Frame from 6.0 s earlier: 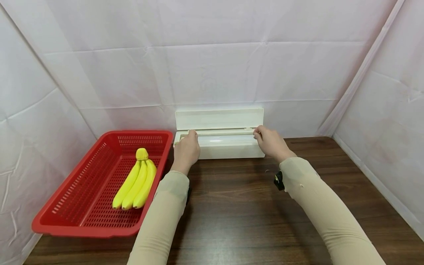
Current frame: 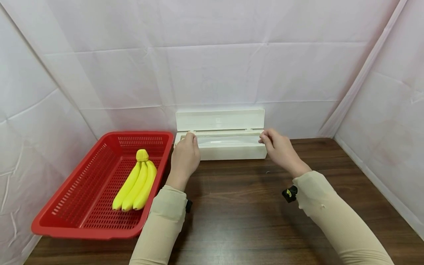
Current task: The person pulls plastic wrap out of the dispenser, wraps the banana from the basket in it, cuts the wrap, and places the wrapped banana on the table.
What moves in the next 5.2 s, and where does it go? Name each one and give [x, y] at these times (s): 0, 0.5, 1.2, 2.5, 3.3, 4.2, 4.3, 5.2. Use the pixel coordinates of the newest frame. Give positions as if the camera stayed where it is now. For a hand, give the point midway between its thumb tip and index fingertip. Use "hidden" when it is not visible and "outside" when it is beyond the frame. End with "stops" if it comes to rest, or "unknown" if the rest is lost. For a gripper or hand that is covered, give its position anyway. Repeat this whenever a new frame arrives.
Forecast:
clear plastic wrap: [223, 140] [223, 141] [223, 143] [223, 145] [223, 146] [223, 148] stops
left hand: [198, 138] [199, 140] [199, 145] [202, 149] [203, 153] [202, 157] [202, 157] [202, 163]
right hand: [261, 137] [261, 139] [261, 143] [262, 147] [262, 149] [263, 155] [263, 155] [262, 160]

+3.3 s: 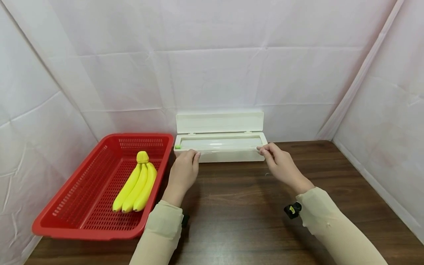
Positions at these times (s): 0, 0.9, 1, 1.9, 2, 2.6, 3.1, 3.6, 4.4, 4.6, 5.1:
clear plastic wrap: [223, 148] [223, 150] [222, 151] [223, 153] [223, 153] [223, 155] [223, 157] [223, 158] stops
left hand: [202, 155] [201, 159] [201, 159] [201, 165] [201, 165] [201, 168] [201, 172] [203, 175] [202, 178] stops
right hand: [261, 150] [262, 156] [262, 157] [260, 162] [261, 162] [262, 167] [262, 170] [261, 172] [260, 174] stops

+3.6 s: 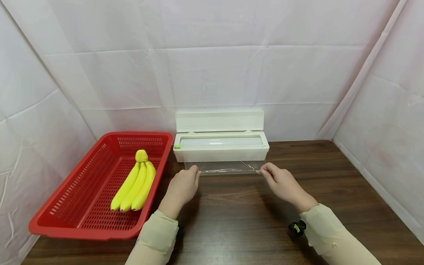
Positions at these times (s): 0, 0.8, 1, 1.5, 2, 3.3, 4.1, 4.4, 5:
clear plastic wrap: [223, 158] [224, 159] [224, 159] [223, 161] [224, 162] [224, 163] [224, 165] stops
left hand: [202, 174] [202, 177] [202, 178] [201, 180] [202, 181] [201, 182] [200, 184] [200, 186] [200, 188]
right hand: [261, 172] [260, 174] [260, 175] [260, 176] [260, 178] [260, 180] [259, 184] [259, 186] [259, 188]

